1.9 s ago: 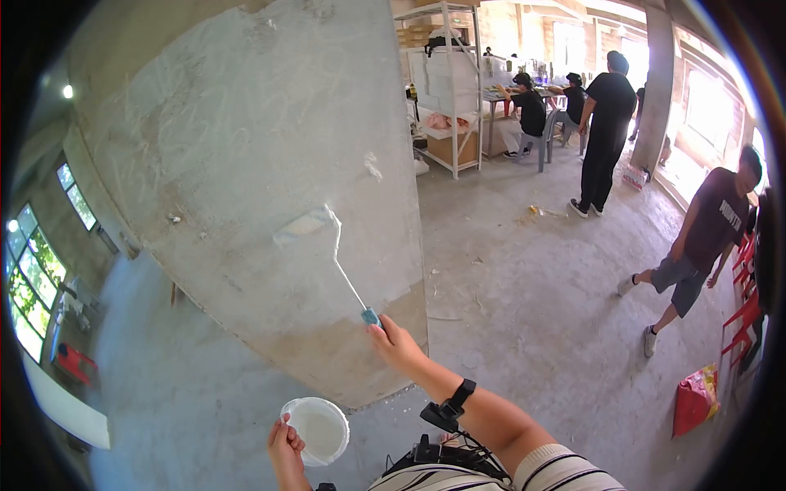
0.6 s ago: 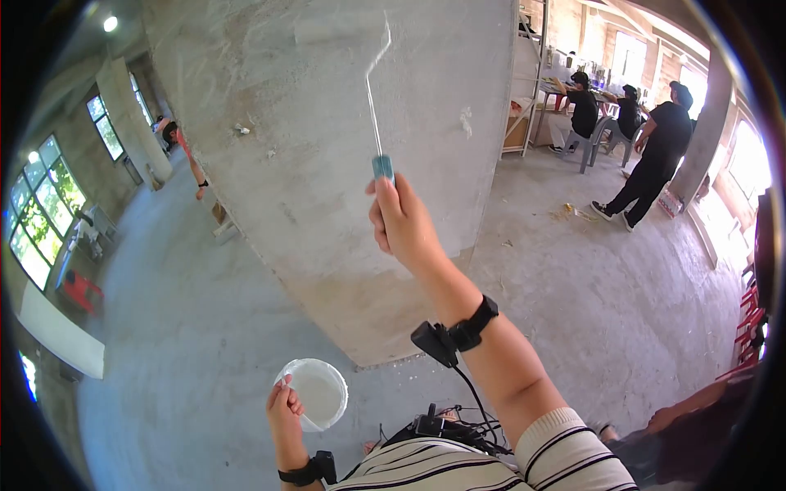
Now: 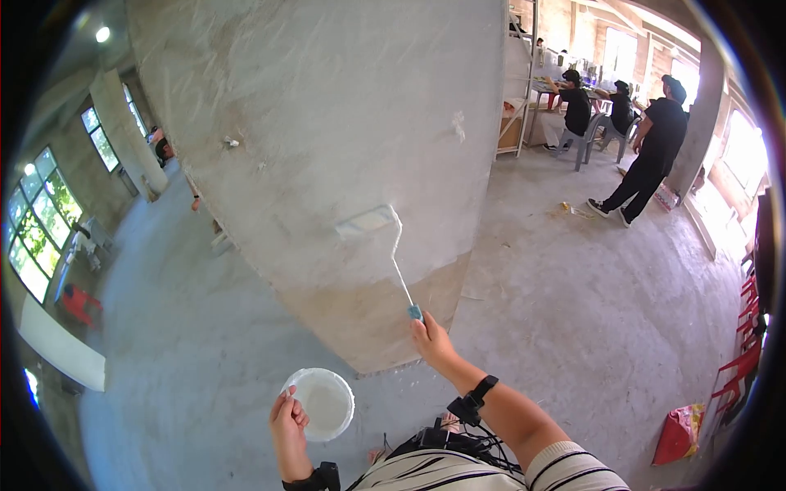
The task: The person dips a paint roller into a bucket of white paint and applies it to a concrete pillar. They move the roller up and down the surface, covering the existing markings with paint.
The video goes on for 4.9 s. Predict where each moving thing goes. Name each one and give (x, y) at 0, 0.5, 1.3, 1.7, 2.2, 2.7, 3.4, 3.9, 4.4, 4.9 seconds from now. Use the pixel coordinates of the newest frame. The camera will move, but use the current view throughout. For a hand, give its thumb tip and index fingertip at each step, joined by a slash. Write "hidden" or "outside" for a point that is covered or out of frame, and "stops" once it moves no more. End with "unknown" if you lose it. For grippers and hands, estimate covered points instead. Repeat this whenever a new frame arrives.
paint roller with blue handle: (394, 258) (378, 276) (290, 152) (336, 236) (360, 271) (313, 225) (339, 253) (355, 277) (298, 238) (270, 184)
small white paint bucket: (318, 404) (310, 405) (296, 412) (295, 413) (294, 409) (292, 407) (290, 404) (291, 404) (286, 407) (292, 403)
left hand: (288, 398)/(295, 390) (283, 403)/(289, 395) (273, 410)/(277, 401) (274, 409)/(278, 399) (275, 407)/(278, 396) (275, 406)/(280, 394) (275, 402)/(279, 390) (275, 399)/(281, 389) (275, 397)/(282, 388) (280, 396)/(287, 387)
right hand: (413, 321)/(416, 329) (406, 334)/(409, 341) (321, 242)/(324, 253) (358, 305)/(362, 308) (382, 330)/(386, 336) (344, 297)/(350, 308) (364, 318)/(370, 326) (377, 334)/(382, 342) (329, 301)/(332, 310) (302, 263)/(310, 268)

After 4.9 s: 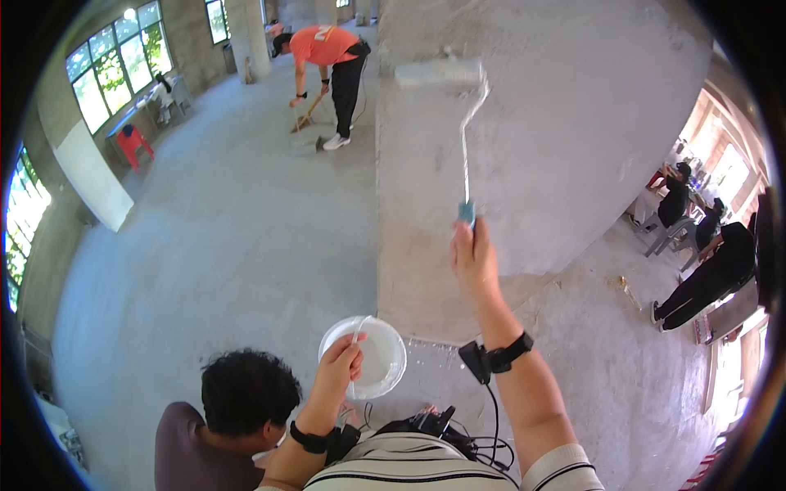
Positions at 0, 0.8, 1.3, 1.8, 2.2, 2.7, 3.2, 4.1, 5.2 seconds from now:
paint roller with blue handle: (463, 133) (467, 238) (463, 222) (472, 258) (495, 171) (498, 194) (505, 212) (502, 198) (515, 281)
small white paint bucket: (364, 357) (371, 358) (372, 360) (373, 362) (371, 364) (370, 362) (370, 362) (372, 362) (379, 364)
right hand: (459, 227)/(458, 234) (467, 309)/(470, 309) (466, 294)/(469, 294) (472, 323)/(473, 327) (487, 263)/(479, 269) (483, 271)/(474, 277) (494, 290)/(485, 298) (492, 274)/(487, 283) (497, 349)/(491, 351)

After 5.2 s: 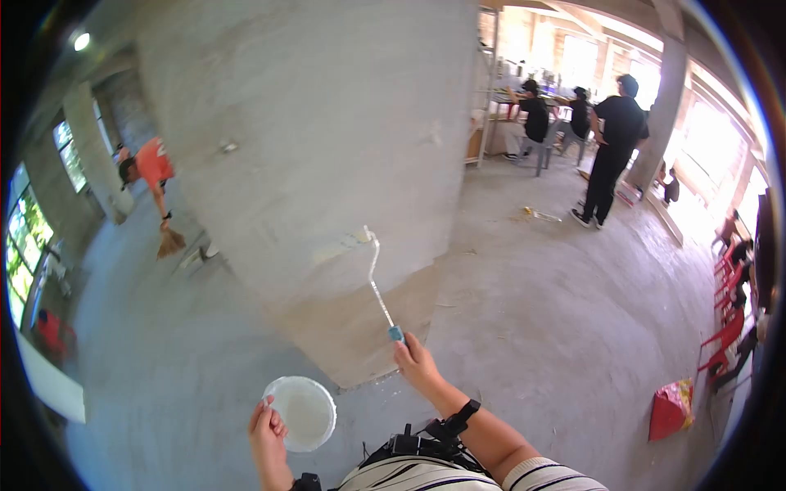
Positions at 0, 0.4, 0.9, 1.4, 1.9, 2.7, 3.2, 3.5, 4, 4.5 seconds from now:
paint roller with blue handle: (371, 277) (336, 267) (309, 175) (341, 303) (349, 192) (351, 286) (315, 214) (345, 277) (353, 234) (308, 114)
right hand: (393, 345)/(394, 349) (361, 330)/(365, 329) (327, 265)/(331, 274) (365, 356)/(369, 360) (369, 267)/(365, 280) (374, 339)/(375, 347) (341, 281)/(344, 290) (366, 327)/(371, 333) (379, 301)/(375, 304) (331, 199)/(326, 210)

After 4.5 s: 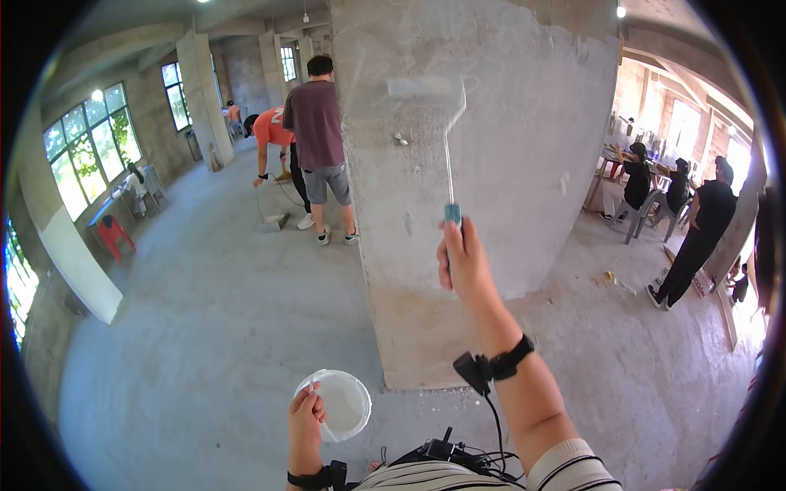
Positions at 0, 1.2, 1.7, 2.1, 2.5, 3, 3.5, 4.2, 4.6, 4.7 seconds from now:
paint roller with blue handle: (447, 136) (464, 212) (462, 96) (445, 284) (455, 341) (420, 372) (367, 399) (367, 397) (386, 396) (388, 396)
small white paint bucket: (333, 405) (330, 408) (331, 406) (333, 406) (339, 402) (351, 397) stops
left hand: (313, 394)/(320, 388) (311, 396)/(317, 390) (311, 395)/(317, 388) (312, 393)/(319, 386) (316, 389)/(326, 383) (331, 381)/(341, 375) (336, 379)/(346, 375) (337, 378)/(346, 375) stops
right hand: (451, 223)/(441, 230) (465, 283)/(456, 291) (466, 185)/(456, 199) (451, 343)/(451, 344) (485, 399)/(487, 388) (481, 410)/(479, 395) (418, 412)/(412, 402) (410, 410)/(409, 402) (449, 415)/(447, 403) (454, 418)/(452, 405)

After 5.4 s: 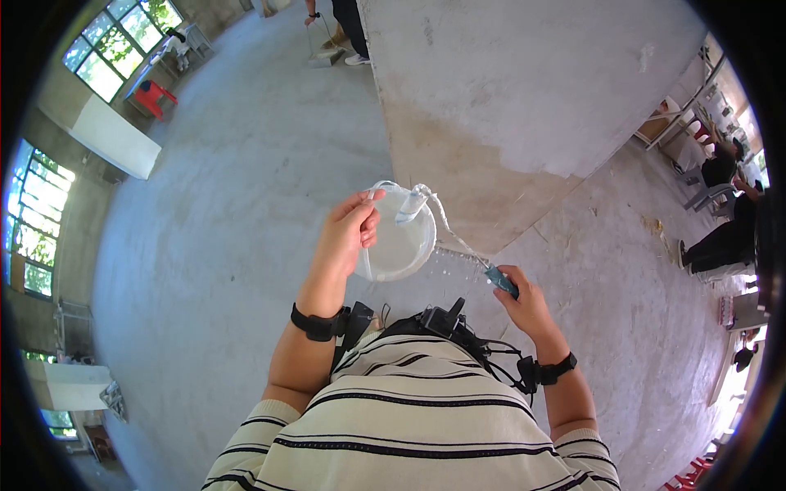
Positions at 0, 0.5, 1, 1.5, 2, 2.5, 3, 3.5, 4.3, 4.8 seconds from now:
paint roller with blue handle: (448, 230) (450, 234) (455, 243) (516, 165) outside (545, 12) outside (502, 75) outside (506, 12)
small white paint bucket: (391, 233) (391, 233) (392, 234) (387, 236) (385, 237) (379, 233) (381, 236) (377, 241) stops
left hand: (370, 201)/(383, 197) (367, 198)/(383, 192) (372, 201)/(392, 194) (372, 202)/(392, 197) (369, 207)/(384, 201) (364, 214)/(377, 207) stops
right hand: (499, 293)/(502, 273) (503, 292)/(507, 273) (504, 303)/(507, 286) (521, 272)/(533, 247) (554, 45)/(560, 28) (535, 109)/(539, 90) (531, 50)/(533, 36) (482, 158)/(487, 144) (525, 13)/(525, 5) (485, 101)/(489, 89)

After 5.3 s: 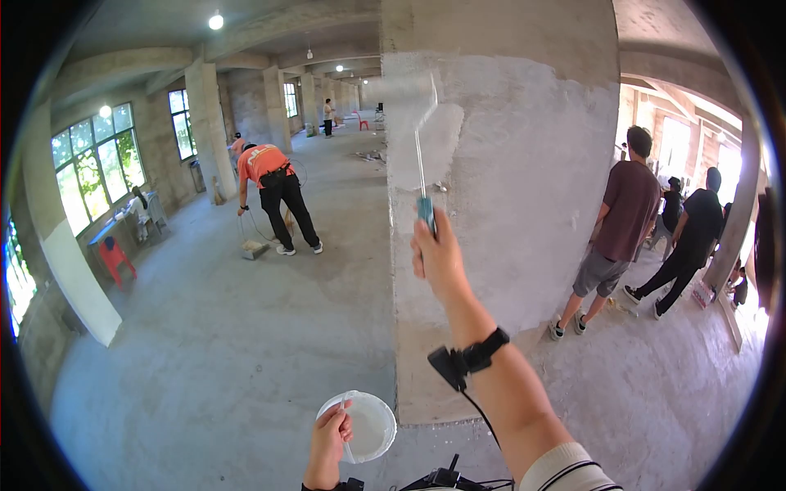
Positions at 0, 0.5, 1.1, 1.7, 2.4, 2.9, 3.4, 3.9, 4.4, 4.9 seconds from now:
paint roller with blue handle: (418, 135) (419, 255) (416, 179) (414, 312) (418, 300) (422, 351) (421, 268) (426, 346) (446, 336) (435, 321)
right hand: (417, 223)/(415, 215) (415, 329)/(417, 320) (412, 264)/(415, 254) (411, 366)/(412, 371) (415, 355)/(417, 360) (421, 395)/(422, 400) (418, 335)/(418, 342) (430, 391)/(431, 398) (447, 384)/(447, 391) (437, 375)/(437, 382)

